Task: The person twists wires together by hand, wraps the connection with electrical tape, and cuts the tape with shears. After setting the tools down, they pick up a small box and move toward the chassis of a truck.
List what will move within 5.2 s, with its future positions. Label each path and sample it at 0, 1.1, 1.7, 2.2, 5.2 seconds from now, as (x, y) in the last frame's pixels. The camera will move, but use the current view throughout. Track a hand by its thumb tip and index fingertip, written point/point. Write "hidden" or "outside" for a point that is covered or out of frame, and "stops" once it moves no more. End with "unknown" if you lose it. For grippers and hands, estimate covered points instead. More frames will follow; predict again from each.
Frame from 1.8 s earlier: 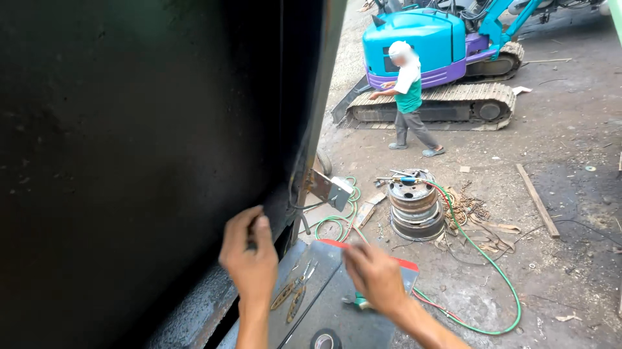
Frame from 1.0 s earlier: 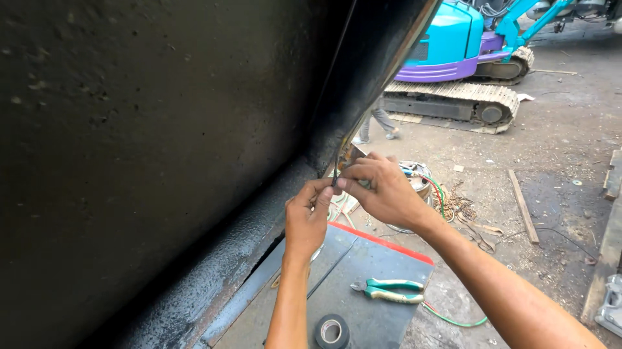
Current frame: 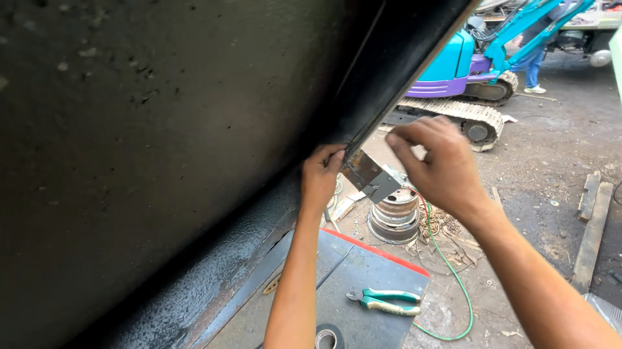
metal shears with brown handles: (273, 284) (273, 284) (273, 284) (273, 284) (279, 304)
black electrical wire: (352, 147) (336, 158) (334, 161) (340, 178) (345, 175)
left hand: (339, 153)/(341, 146) (327, 164)/(328, 159) (322, 254)/(328, 250) (306, 213)/(302, 204) (285, 334)/(270, 309)
right hand: (393, 140)/(396, 138) (348, 139)/(351, 141) (337, 139)/(347, 147) (347, 151)/(354, 154) outside

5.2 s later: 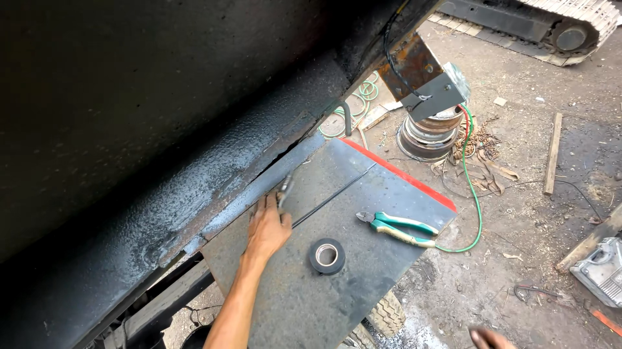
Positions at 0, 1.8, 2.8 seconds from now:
green and cream cutting pliers: (397, 228) (397, 228) (374, 217)
roll of black electrical tape: (327, 255) (315, 219) (370, 214)
metal shears with brown handles: (284, 192) (309, 287) (331, 295)
bunch of black cable ties: (333, 196) (294, 229) (311, 260)
left hand: (285, 217)/(273, 193) (331, 312)/(330, 299) (340, 300)/(361, 307)
right hand: (471, 328)/(472, 324) (328, 246)/(327, 228) (379, 240)/(382, 220)

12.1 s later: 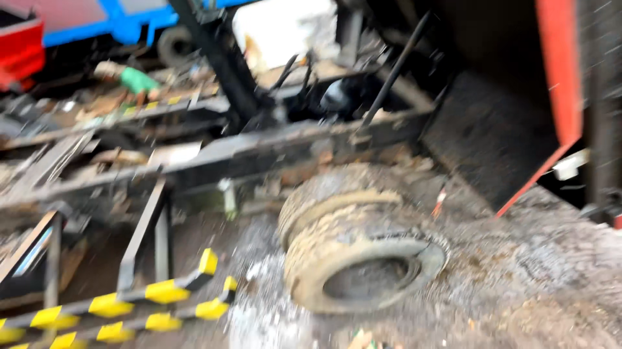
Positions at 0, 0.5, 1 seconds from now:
green and cream cutting pliers: hidden (370, 286) (312, 274)
roll of black electrical tape: hidden (386, 281) (330, 284)

